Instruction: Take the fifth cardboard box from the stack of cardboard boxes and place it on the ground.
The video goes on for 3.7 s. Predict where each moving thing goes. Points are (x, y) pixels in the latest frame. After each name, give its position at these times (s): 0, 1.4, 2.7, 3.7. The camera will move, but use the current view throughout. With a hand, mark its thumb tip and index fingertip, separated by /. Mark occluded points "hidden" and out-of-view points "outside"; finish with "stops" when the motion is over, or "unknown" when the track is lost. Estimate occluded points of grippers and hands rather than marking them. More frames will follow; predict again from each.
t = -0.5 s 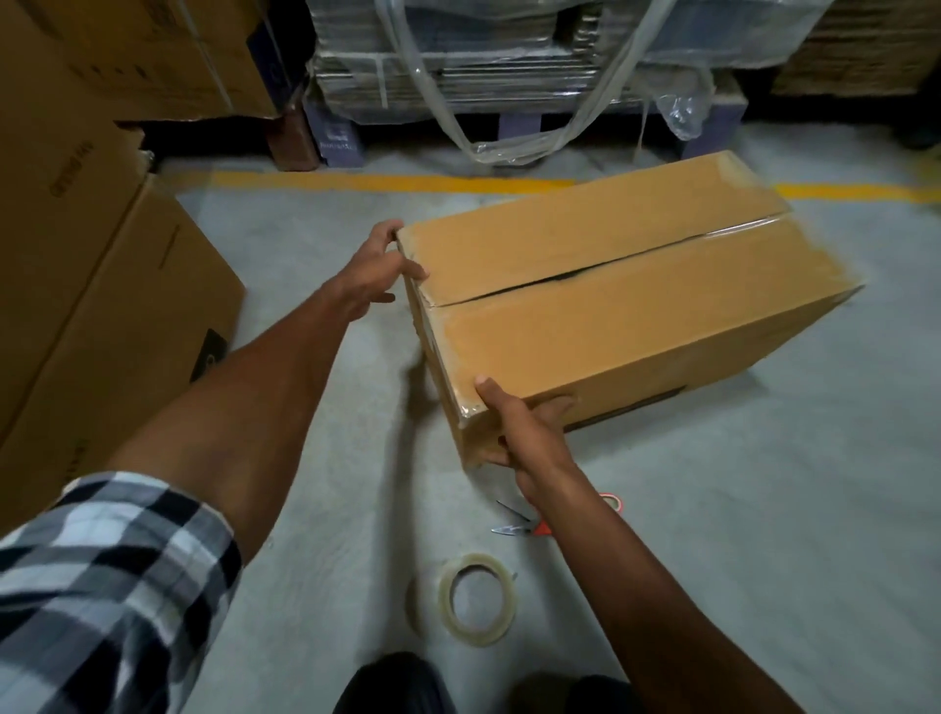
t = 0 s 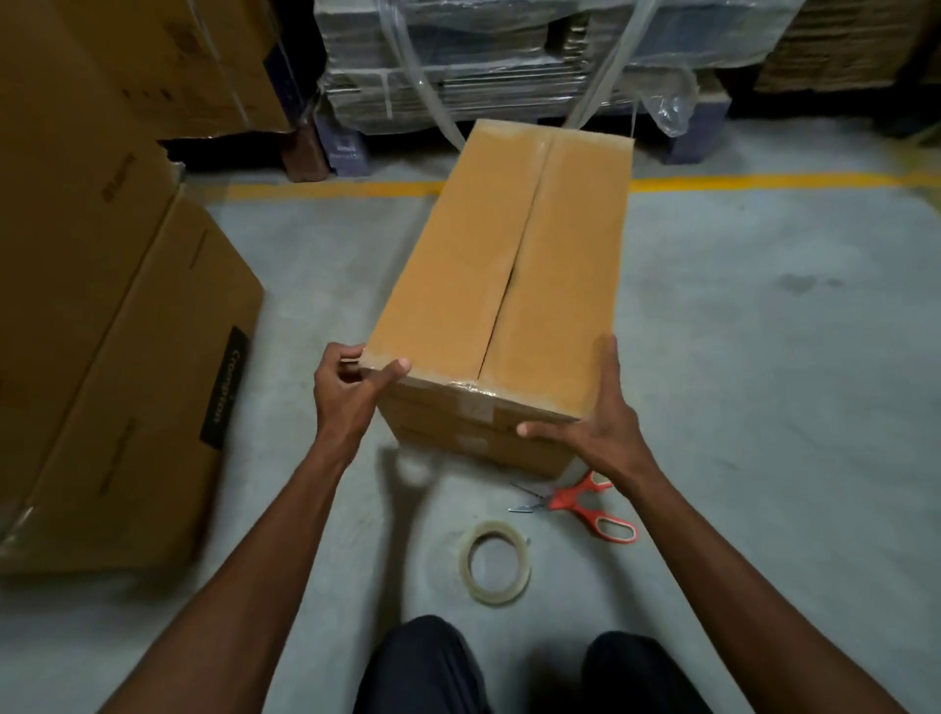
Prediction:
taped brown cardboard box: (507, 287) (501, 214) hidden outside
left hand: (409, 366)/(372, 359) (381, 310)/(343, 277) unknown
right hand: (521, 427)/(603, 335) (551, 386)/(626, 295) unknown

